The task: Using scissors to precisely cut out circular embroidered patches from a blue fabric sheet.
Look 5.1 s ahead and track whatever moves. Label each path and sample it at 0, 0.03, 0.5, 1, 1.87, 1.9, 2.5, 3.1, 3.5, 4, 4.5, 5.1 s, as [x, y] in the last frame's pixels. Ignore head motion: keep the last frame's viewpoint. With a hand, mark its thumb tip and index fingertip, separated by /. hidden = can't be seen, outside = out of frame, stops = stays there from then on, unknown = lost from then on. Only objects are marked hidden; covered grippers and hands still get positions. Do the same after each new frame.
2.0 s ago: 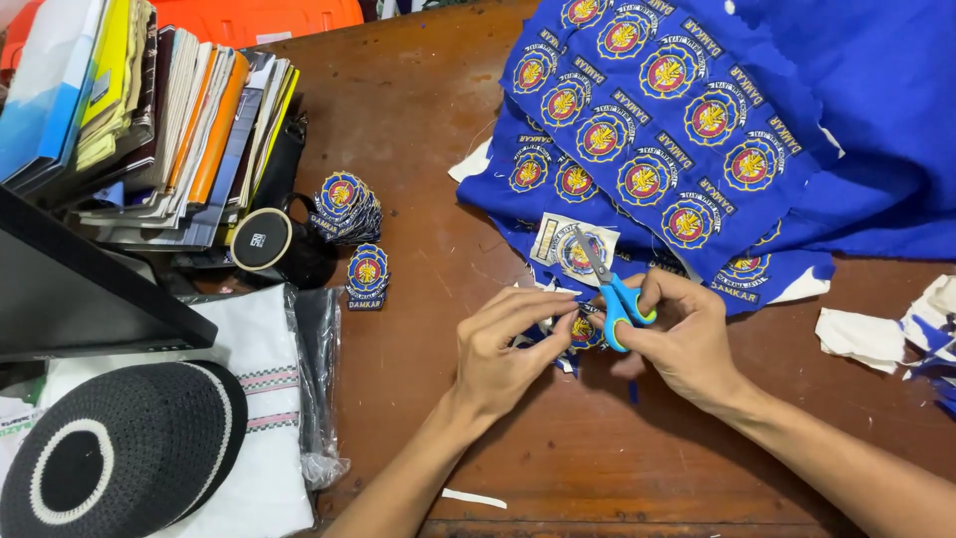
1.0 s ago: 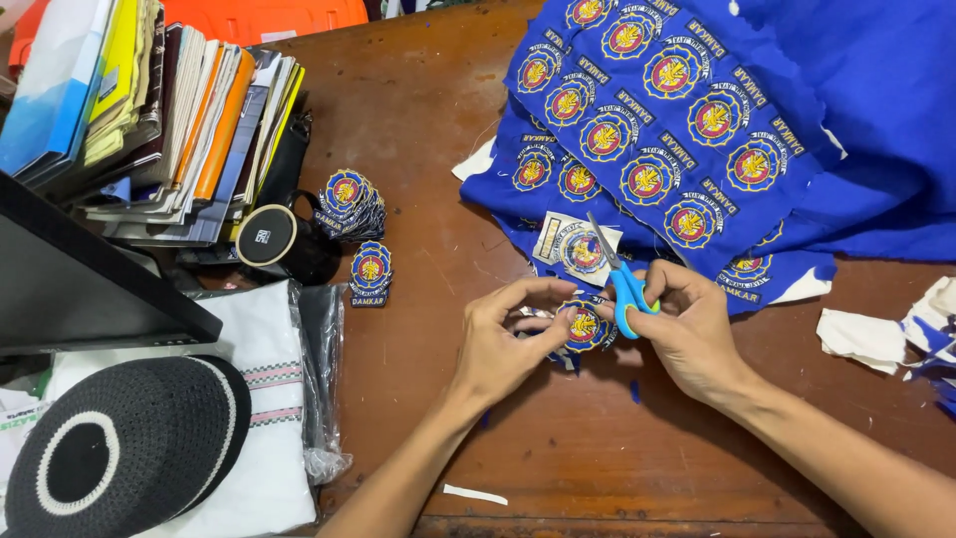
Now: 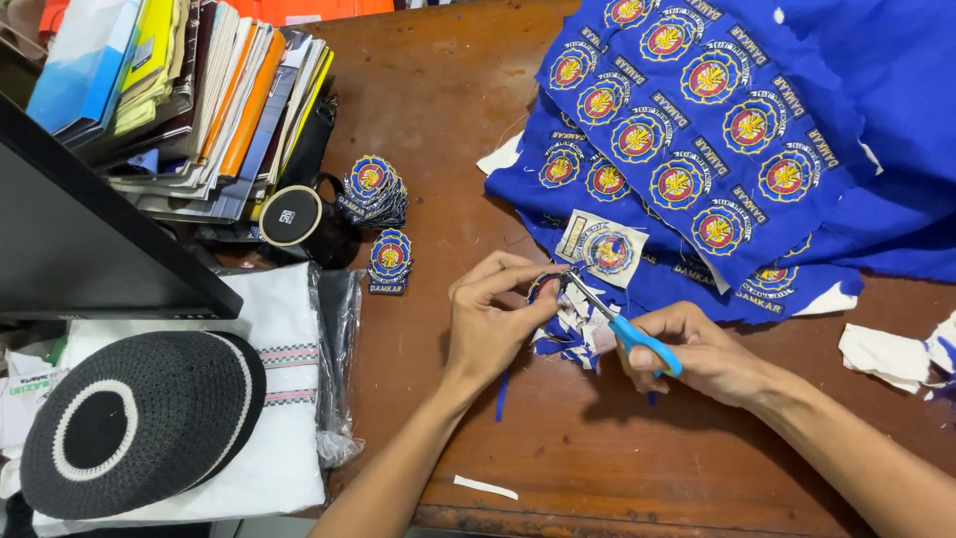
blue-handled scissors: [621, 327] [622, 327] [622, 326] [616, 328] [607, 327] [606, 325] [609, 326] [622, 303] [620, 307] [615, 311] [608, 319] [606, 313]
right hand: [627, 359]/[642, 382] [627, 359]/[643, 382] [629, 359]/[645, 383] [620, 360]/[632, 379] [611, 359]/[618, 377] [610, 359]/[617, 376] [607, 361]/[628, 372] [619, 329]/[667, 322] [617, 332]/[663, 328] [613, 334]/[657, 331] [608, 353]/[658, 347] [601, 341]/[648, 346]

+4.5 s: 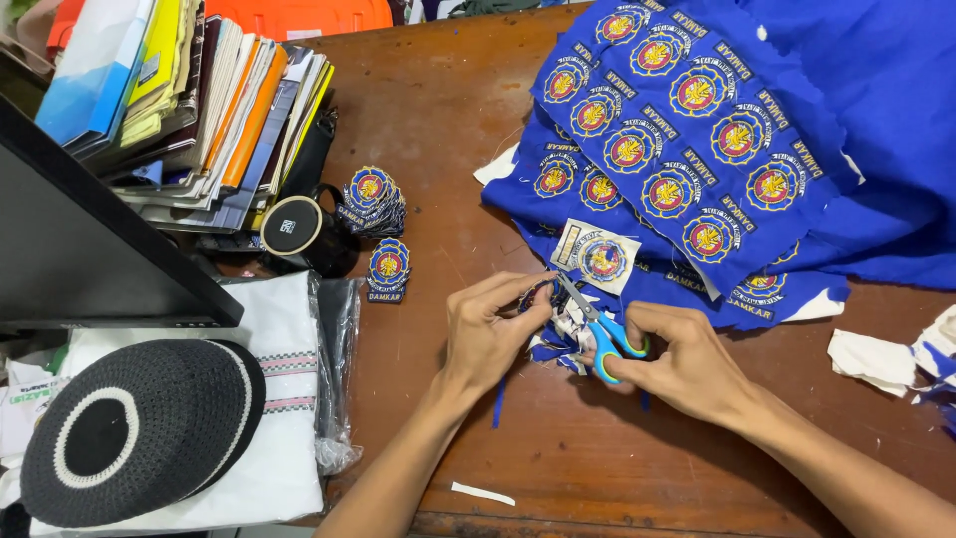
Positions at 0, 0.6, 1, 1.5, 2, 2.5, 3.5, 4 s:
blue-handled scissors: [600, 326] [599, 320] [616, 304] [634, 292] [626, 302] [629, 300] [630, 298] [626, 305]
round embroidered DAMKAR patch: [536, 297] [544, 302] [556, 296] [586, 326] [588, 336] [592, 335] [589, 326] [591, 326]
left hand: [548, 292]/[558, 280] [554, 292]/[556, 279] [562, 293]/[559, 279] [596, 317]/[593, 296] [585, 311]/[588, 313] [591, 313]/[592, 308] [586, 303]/[590, 297] [590, 312]/[595, 299]
right hand: [601, 359]/[650, 353] [595, 347]/[640, 352] [611, 328]/[653, 338] [623, 325]/[656, 334] [617, 337]/[650, 342] [623, 335]/[649, 344] stops

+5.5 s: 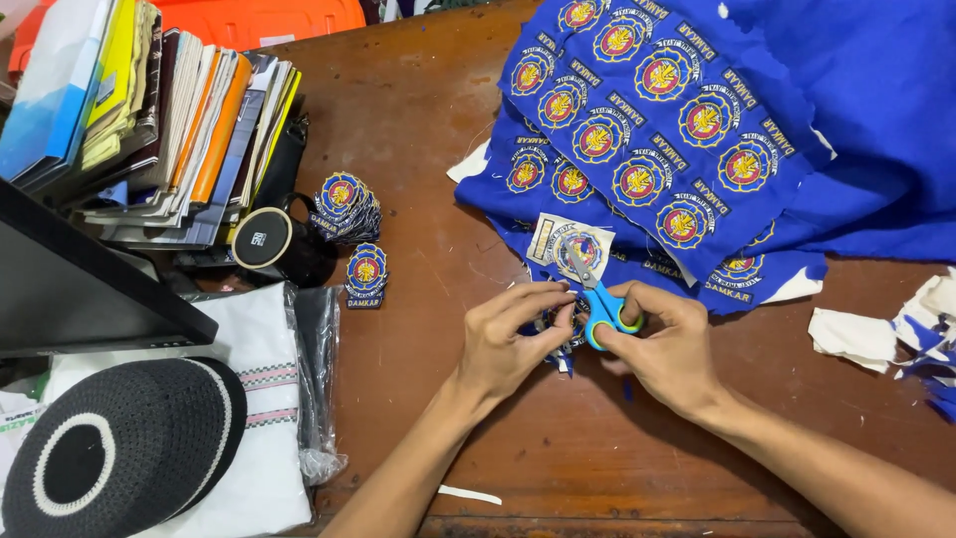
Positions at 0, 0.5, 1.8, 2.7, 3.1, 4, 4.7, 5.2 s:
blue-handled scissors: [597, 297] [594, 298] [588, 319] [594, 316] [600, 292] [596, 301] [595, 306] [590, 319]
round embroidered DAMKAR patch: [565, 321] [561, 322] [528, 306] [528, 302] [559, 323] [561, 325] [537, 304] [532, 308]
left hand: [573, 307]/[572, 296] [568, 303]/[568, 298] [525, 287]/[525, 279] [531, 282]/[531, 278] [564, 303]/[565, 293] [564, 307]/[564, 306] [532, 285]/[532, 283] [527, 287]/[529, 282]
right hand: [590, 332]/[620, 335] [587, 329]/[620, 337] [600, 349]/[636, 341] [605, 347]/[641, 340] [596, 334]/[632, 336] [583, 337]/[623, 342] [605, 331]/[643, 328] [602, 350]/[635, 338]

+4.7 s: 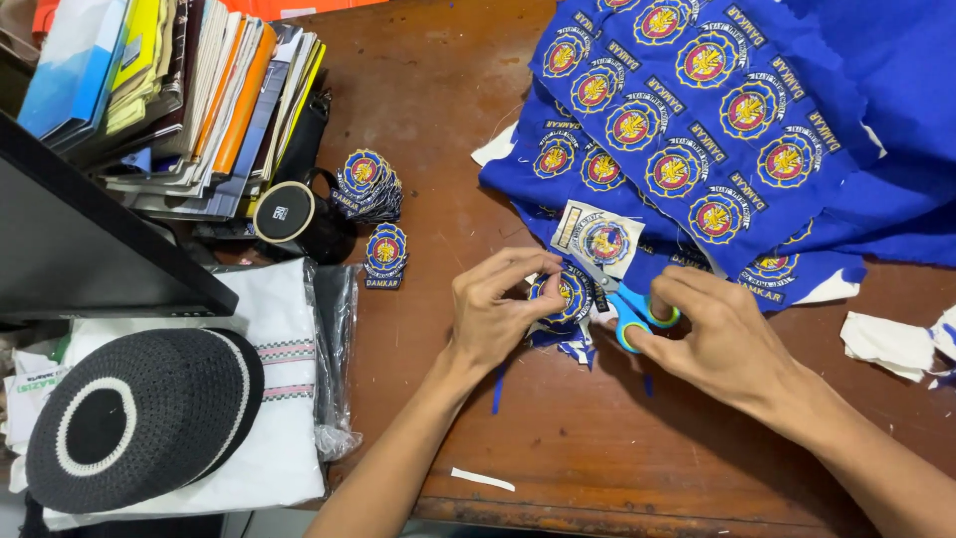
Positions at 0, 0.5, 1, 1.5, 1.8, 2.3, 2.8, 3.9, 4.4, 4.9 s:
round embroidered DAMKAR patch: [562, 294] [556, 298] [566, 299] [562, 295] [558, 291] [557, 294] [557, 297] [590, 305] [592, 304] [571, 303]
left hand: [558, 275]/[559, 272] [552, 276]/[554, 271] [563, 275]/[567, 276] [561, 272]/[563, 272] [556, 269]/[556, 265] [560, 272]/[563, 269] [562, 275]/[565, 271] [584, 284]/[590, 283] [590, 286]/[592, 281] [562, 289]/[565, 284]
right hand: [629, 325]/[670, 324] [624, 344]/[660, 334] [620, 347]/[654, 339] [625, 347]/[654, 341] [624, 347]/[663, 340] [623, 348]/[661, 341] [625, 348]/[662, 342] [622, 325]/[662, 331] [625, 324]/[663, 331] [640, 332]/[683, 329]

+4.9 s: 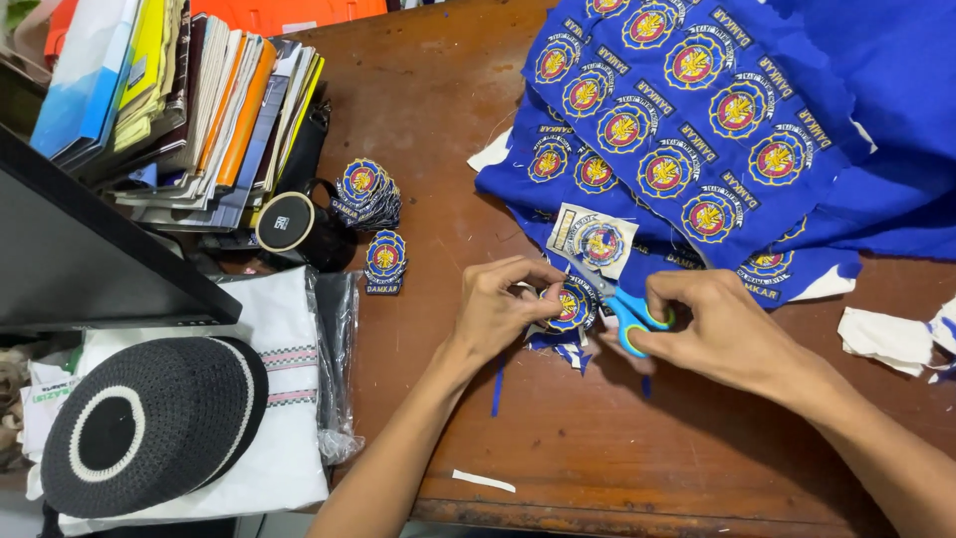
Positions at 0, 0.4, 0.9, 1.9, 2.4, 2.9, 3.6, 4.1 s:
blue-handled scissors: [617, 302] [615, 320] [613, 329] [634, 320] [621, 282] [640, 263] [649, 256] [630, 272]
round embroidered DAMKAR patch: [566, 305] [560, 310] [563, 318] [564, 315] [575, 315] [588, 297] [546, 289] [533, 280]
left hand: [558, 291]/[560, 286] [552, 297]/[557, 289] [558, 301]/[562, 296] [558, 301]/[558, 297] [565, 296]/[566, 286] [543, 305]/[548, 281] [557, 285]/[554, 258] [550, 284]/[544, 252]
right hand: [635, 333]/[677, 328] [638, 354]/[677, 341] [638, 361]/[674, 346] [658, 355]/[694, 344] [630, 320]/[657, 316] [637, 304]/[668, 308] [633, 285]/[662, 296] [635, 292]/[661, 287]

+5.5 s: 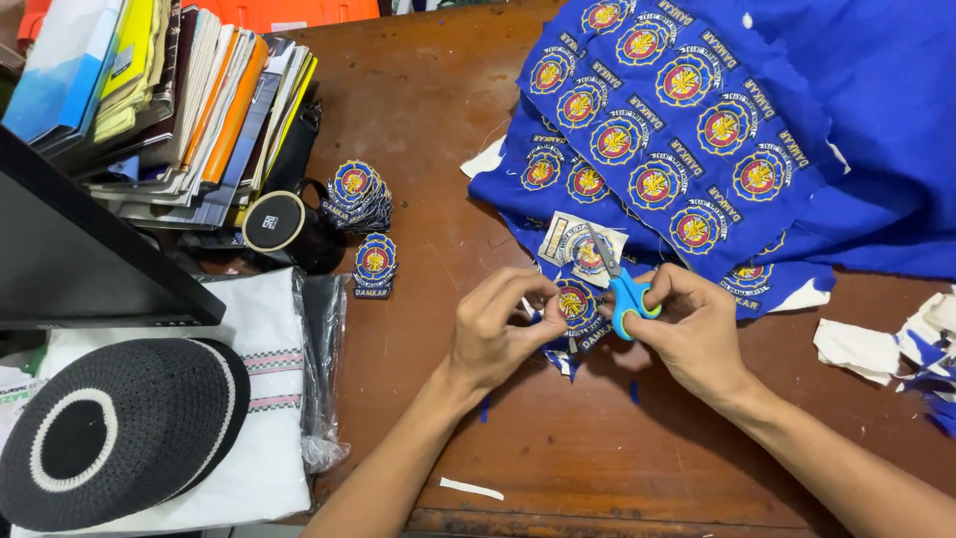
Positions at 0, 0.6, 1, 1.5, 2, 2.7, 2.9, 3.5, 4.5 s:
blue-handled scissors: [621, 285] [623, 276] [613, 289] [619, 294] [621, 290] [620, 287] [614, 298] [607, 300] [604, 306]
round embroidered DAMKAR patch: [572, 305] [540, 273] [523, 260] [529, 253] [541, 253] [542, 258] [547, 263] [566, 268] [552, 266]
left hand: [555, 294]/[555, 294] [551, 278]/[544, 268] [530, 279]/[524, 252] [529, 287]/[522, 248] [526, 284]/[523, 248] [521, 279]/[520, 252] [523, 280]/[523, 257] [547, 293]/[533, 261] [530, 273]/[531, 274]
right hand: [615, 318]/[640, 312] [603, 311]/[634, 314] [623, 314]/[634, 301] [603, 337]/[643, 324] [639, 309]/[662, 301] [633, 305]/[660, 304] [631, 310]/[651, 304] [610, 321]/[654, 311] [612, 319]/[651, 317]

